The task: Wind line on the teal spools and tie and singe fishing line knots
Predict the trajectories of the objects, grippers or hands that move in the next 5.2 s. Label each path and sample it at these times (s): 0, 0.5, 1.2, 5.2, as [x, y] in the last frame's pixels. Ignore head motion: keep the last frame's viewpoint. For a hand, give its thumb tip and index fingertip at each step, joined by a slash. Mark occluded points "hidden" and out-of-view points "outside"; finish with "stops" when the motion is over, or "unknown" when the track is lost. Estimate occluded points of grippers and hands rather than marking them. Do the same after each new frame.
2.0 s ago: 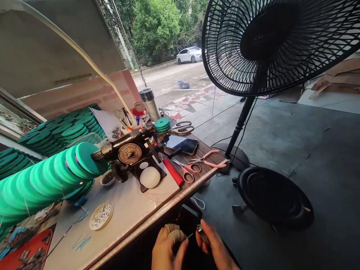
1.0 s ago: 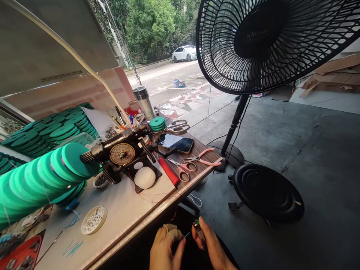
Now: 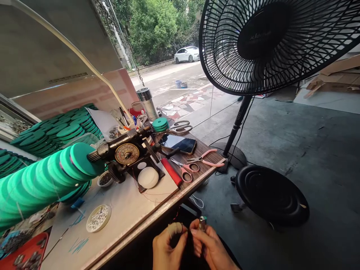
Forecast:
lighter with teal button: [202, 225] [204, 229] [200, 234] [206, 230]
left hand: [186, 232]/[188, 233] [187, 236]/[187, 223] [186, 234]/[187, 236] [187, 235]/[187, 241]
right hand: [192, 229]/[191, 231] [187, 229]/[190, 237] [199, 217]/[202, 247] [189, 231]/[189, 239]

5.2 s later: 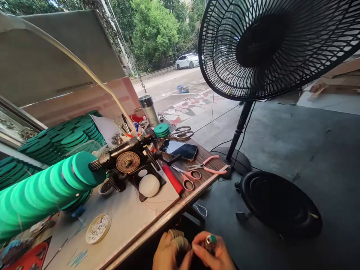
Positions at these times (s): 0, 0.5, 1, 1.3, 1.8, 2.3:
fishing line with thin teal sleeve: [191, 249] [191, 248] [194, 242] stops
right hand: [193, 244]/[192, 252] [194, 238]/[193, 248] [207, 223]/[205, 251] [205, 225]/[206, 254] [204, 226]/[208, 255] [205, 225]/[205, 253]

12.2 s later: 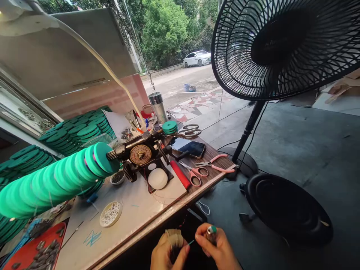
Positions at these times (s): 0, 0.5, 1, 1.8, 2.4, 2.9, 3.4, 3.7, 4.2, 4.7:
lighter with teal button: [211, 234] [202, 238] [201, 238] [202, 237] [202, 239] [204, 237] [209, 228] [201, 232] [208, 233] [210, 231]
right hand: [196, 234]/[196, 244] [203, 222]/[206, 251] [202, 223]/[205, 251] [204, 221]/[203, 250] [202, 222]/[205, 251] [206, 220]/[204, 248] [197, 231]/[197, 237] [195, 235]/[199, 253] [194, 238]/[196, 239] [195, 231]/[196, 240]

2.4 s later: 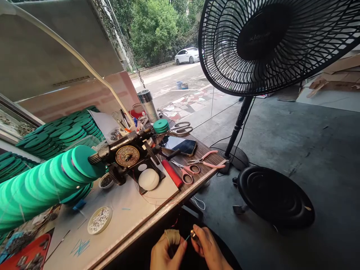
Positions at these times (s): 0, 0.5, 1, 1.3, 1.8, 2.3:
lighter with teal button: [195, 237] [197, 235] [202, 226] [194, 230] [201, 232] [203, 229]
left hand: [186, 239]/[185, 252] [185, 239]/[184, 252] [185, 240]/[184, 244] [187, 238]/[187, 240] [184, 244]/[181, 227] [186, 239]/[186, 246]
right hand: [195, 221]/[199, 249] [198, 218]/[198, 246] [190, 230]/[190, 236] [187, 234]/[193, 252] [187, 238]/[189, 238] [188, 231]/[190, 240]

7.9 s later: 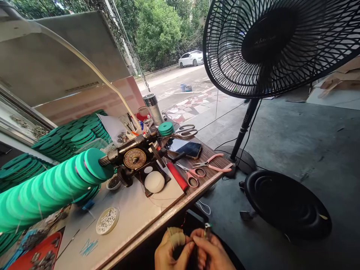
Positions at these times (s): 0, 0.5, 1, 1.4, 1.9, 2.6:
right hand: [195, 235]/[191, 239] [192, 234]/[194, 242] [207, 221]/[206, 248] [205, 223]/[207, 250] [204, 220]/[208, 250] [209, 220]/[200, 240]

